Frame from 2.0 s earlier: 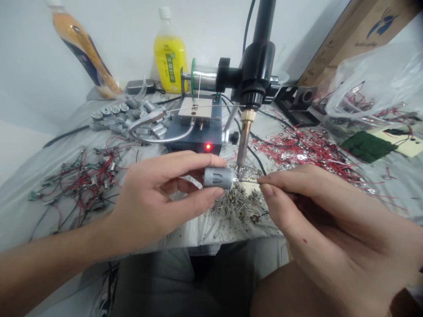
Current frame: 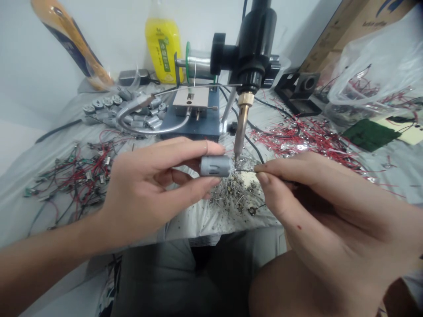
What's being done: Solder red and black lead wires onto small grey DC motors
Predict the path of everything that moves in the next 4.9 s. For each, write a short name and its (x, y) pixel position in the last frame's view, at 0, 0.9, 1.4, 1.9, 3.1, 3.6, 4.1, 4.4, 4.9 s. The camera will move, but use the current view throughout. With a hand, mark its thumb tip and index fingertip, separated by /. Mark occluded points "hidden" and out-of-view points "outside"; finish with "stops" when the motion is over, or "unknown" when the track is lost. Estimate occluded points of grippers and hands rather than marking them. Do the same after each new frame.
small grey DC motor: (215, 166) (215, 172) (214, 169) (200, 157) (216, 164) stops
black lead wire: (252, 171) (253, 172) (252, 173) (285, 164) (258, 167) (258, 167) (259, 167) (257, 169) (256, 169)
left hand: (222, 180)/(227, 152) (222, 185)/(233, 165) (222, 181)/(232, 164) (210, 170)/(217, 154) (224, 177)/(236, 153) (223, 177)/(229, 149) (223, 179)/(231, 149) (223, 177)/(229, 152) (225, 180)/(234, 153)
right hand: (266, 170)/(261, 183) (270, 169)/(263, 183) (266, 174)/(264, 189) (294, 167)/(290, 185) (277, 166)/(272, 181) (275, 167)/(269, 182) (276, 165)/(272, 179) (277, 167)/(272, 181) (273, 167)/(271, 182)

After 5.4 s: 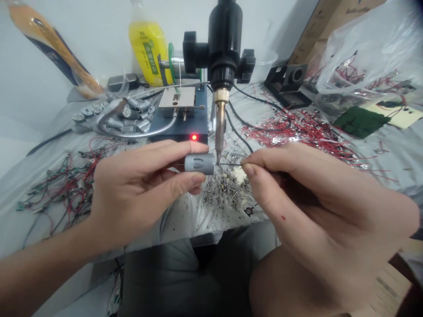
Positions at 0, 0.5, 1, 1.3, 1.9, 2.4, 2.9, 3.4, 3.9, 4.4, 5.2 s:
small grey DC motor: (199, 164) (199, 163) (199, 163) (199, 163) (199, 165) (199, 165) (198, 166) (198, 168) (197, 170) (195, 172) (199, 179)
black lead wire: (238, 165) (236, 163) (237, 163) (237, 165) (236, 166) (236, 166) (234, 167) (233, 169) (234, 170) (234, 169) (236, 191)
left hand: (207, 175)/(214, 151) (206, 172)/(213, 151) (205, 172)/(213, 150) (207, 171)/(210, 149) (208, 175)/(210, 151) (205, 175)/(211, 150) (211, 178)/(209, 152) (210, 180)/(210, 156) (207, 180)/(207, 162) (204, 180)/(202, 165) (207, 180)/(205, 174)
right hand: (256, 163)/(252, 176) (254, 163)/(253, 173) (252, 163)/(251, 172) (254, 166)/(251, 175) (252, 166)/(250, 175) (251, 168)/(248, 178) (249, 170)/(245, 180) (252, 172)/(246, 180) (247, 174)/(241, 177) (248, 172)/(241, 167) (297, 157)/(283, 153)

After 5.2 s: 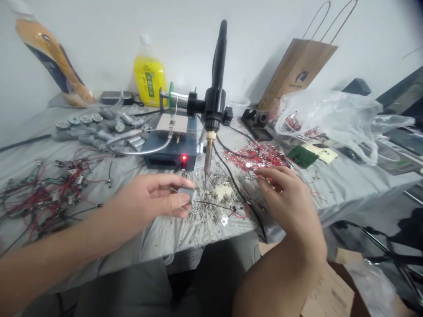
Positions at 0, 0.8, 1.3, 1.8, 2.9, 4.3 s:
small grey DC motor: (186, 195) (187, 189) (192, 189) (189, 186) (190, 187) (192, 181)
black lead wire: (217, 205) (212, 205) (219, 204) (219, 194) (220, 199) (220, 190)
red lead wire: hidden hidden (255, 159) (260, 158) (245, 173) (236, 169)
left hand: (194, 195)/(192, 190) (189, 196)/(192, 186) (190, 195)/(191, 184) (186, 190)/(188, 178) (187, 191)/(189, 180) (192, 191)/(194, 175)
right hand: (262, 179)/(253, 175) (246, 171)/(240, 175) (258, 163)/(254, 163) (265, 159)/(262, 153) (245, 173)/(248, 175) (243, 176)/(239, 164)

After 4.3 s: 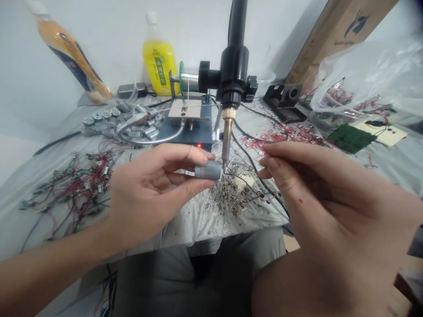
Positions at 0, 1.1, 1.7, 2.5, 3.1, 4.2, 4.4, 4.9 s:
small grey DC motor: (208, 171) (207, 171) (206, 172) (206, 172) (196, 186) (188, 192) stops
black lead wire: (243, 180) (239, 180) (238, 180) (238, 181) (222, 199) (214, 201) stops
red lead wire: (262, 155) (237, 172) (236, 174) (235, 175) (263, 168) (284, 168) (281, 169) (289, 170)
flexible metal solder feed tube: (118, 132) (118, 132) (118, 132) (118, 132) (118, 132) (131, 140) (133, 141) (134, 152)
left hand: (208, 182)/(210, 163) (208, 184)/(209, 168) (207, 184)/(206, 171) (214, 182)/(208, 168) (194, 190)/(197, 187) unknown
right hand: (272, 164)/(266, 149) (254, 173)/(250, 182) (226, 170)/(235, 162) (249, 175)/(243, 184) (278, 174)/(275, 177) (296, 176)/(293, 173) (296, 174)/(294, 174) (302, 175)/(298, 175)

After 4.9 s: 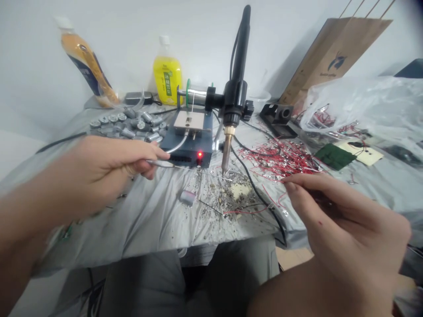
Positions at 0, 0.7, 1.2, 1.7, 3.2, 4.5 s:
small grey DC motor: (188, 197) (188, 197) (188, 197) (188, 197) (188, 197) (208, 175)
black lead wire: (211, 208) (211, 208) (211, 208) (211, 208) (211, 208) (236, 186)
red lead wire: (279, 181) (286, 183) (286, 183) (286, 182) (277, 178) (238, 181)
flexible metal solder feed tube: (142, 157) (138, 158) (138, 159) (139, 159) (137, 137) (137, 137)
left hand: (134, 159)/(158, 167) (130, 161)/(138, 175) (125, 163)/(136, 177) (130, 165)/(137, 178) unknown
right hand: (290, 187)/(287, 186) (294, 189)/(294, 185) (295, 187)/(296, 184) (293, 186)/(293, 184) (288, 186)/(287, 182) (256, 184)/(249, 190)

